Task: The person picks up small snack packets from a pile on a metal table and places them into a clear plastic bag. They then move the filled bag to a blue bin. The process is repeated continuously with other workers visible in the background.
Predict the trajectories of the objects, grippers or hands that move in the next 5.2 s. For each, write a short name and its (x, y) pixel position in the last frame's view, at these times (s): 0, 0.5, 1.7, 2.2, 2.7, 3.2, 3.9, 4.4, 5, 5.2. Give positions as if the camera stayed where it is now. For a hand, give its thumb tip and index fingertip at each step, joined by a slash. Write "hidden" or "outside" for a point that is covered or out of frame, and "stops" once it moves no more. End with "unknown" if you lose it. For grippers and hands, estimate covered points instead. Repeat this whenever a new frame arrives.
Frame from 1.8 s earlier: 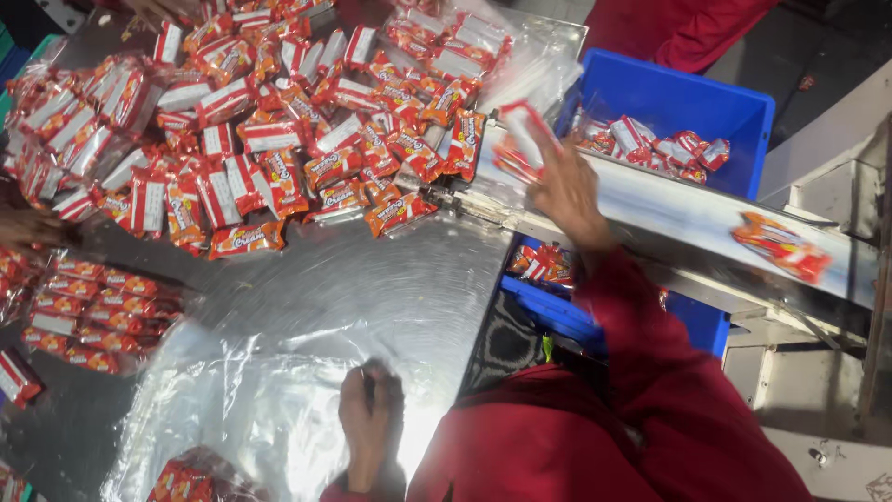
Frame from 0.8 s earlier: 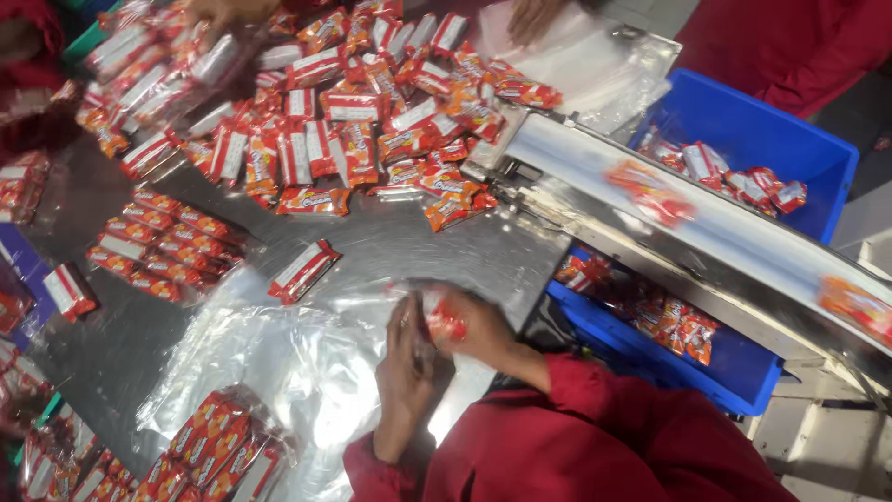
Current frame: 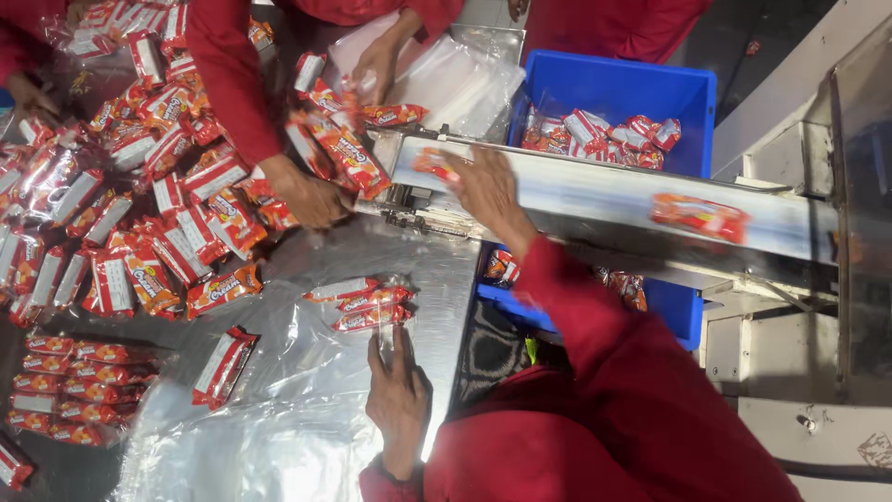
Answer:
clear plastic bag: (355, 307) (348, 325) (323, 332) (309, 344) (298, 323) (302, 338) (287, 335) (309, 333) (270, 348) (254, 349)
bunch of orange snack packets: (440, 167) (412, 226) (286, 361) stops
bunch of orange snack packets: hidden (628, 194) (490, 180) (517, 171) (422, 339) (371, 314) (339, 305) stops
orange snack packet: hidden hidden hidden hidden hidden hidden (396, 231) (363, 337) (391, 344) (402, 358)
left hand: (412, 372)/(400, 330) (402, 376)/(383, 346) (389, 357)/(365, 314) (389, 372)/(367, 342) (398, 366)/(360, 325) (385, 342)/(355, 309) (396, 368)/(380, 334) (407, 377)/(364, 337) (384, 371)/(343, 341) (391, 375)/(348, 337)
right hand: (450, 189)/(439, 152) (414, 247)/(407, 210) (496, 210)/(493, 172) (513, 193)/(505, 159) (439, 362)/(405, 326) (396, 253)/(385, 203) (407, 256)/(402, 222) (417, 312)/(416, 280) (399, 354)/(391, 328) (431, 356)/(385, 344)

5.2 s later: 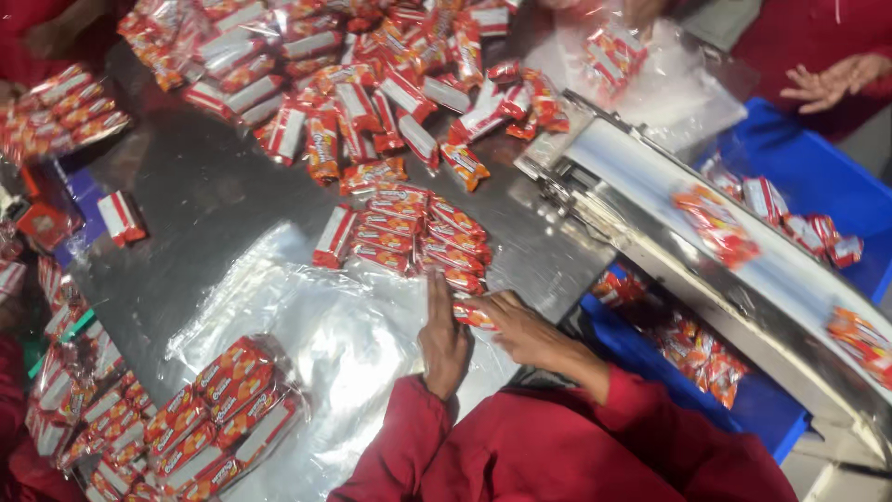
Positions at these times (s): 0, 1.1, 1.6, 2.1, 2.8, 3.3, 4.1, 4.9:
clear plastic bag: (418, 237) (180, 210) (185, 181) stops
clear plastic bag: hidden hidden hidden hidden hidden hidden (391, 311) (440, 307)
red and white snack packet: (334, 236) (95, 187) hidden hidden hidden hidden (67, 167) hidden
bunch of orange snack packets: hidden hidden (734, 261) (674, 198) (688, 198) (457, 326) (444, 283) (448, 302)
left hand: (456, 323)/(441, 270) (385, 348)/(382, 348) (406, 358)/(405, 345) (418, 355)/(418, 339) (431, 351)/(424, 341) (437, 339)/(429, 330) (414, 306)/(406, 296) (471, 377)/(488, 338)
right hand: (499, 327)/(466, 293) (354, 286)/(324, 238) (520, 302)/(517, 270) (651, 236)/(674, 202) (667, 236)/(720, 178) (482, 345)/(464, 324) (442, 319)/(450, 259) (459, 319)/(454, 276)

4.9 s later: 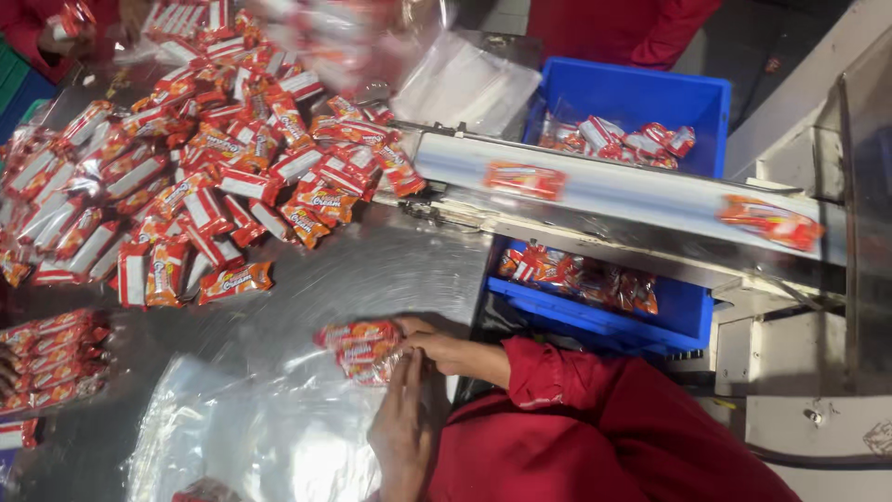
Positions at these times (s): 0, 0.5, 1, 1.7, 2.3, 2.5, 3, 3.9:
clear plastic bag: (360, 357) (356, 320) (376, 278) (392, 274) (361, 302) (315, 308) (335, 311) (338, 316)
bunch of orange snack packets: (365, 349) (371, 314) (392, 268) (392, 268) (350, 285) (304, 291) (322, 294) (322, 294)
bunch of orange snack packets: hidden hidden (586, 190) (436, 308) (349, 324) (306, 332) (315, 341) (315, 341)
orange snack packet: hidden hidden hidden hidden hidden hidden (411, 133) (417, 299)
left hand: (415, 407)/(412, 364) (418, 385)/(418, 357) (409, 326)/(398, 314) (411, 340)/(391, 306) (440, 372)/(413, 319) (410, 357)/(383, 308) (406, 337)/(402, 303) (410, 377)/(370, 329)
right hand: (382, 359)/(365, 321) (383, 332)/(390, 281) (502, 230)/(495, 188) (452, 320)/(434, 288) (392, 332)/(392, 293) (379, 348)/(355, 315) (420, 167)/(400, 129) (434, 315)/(409, 295)

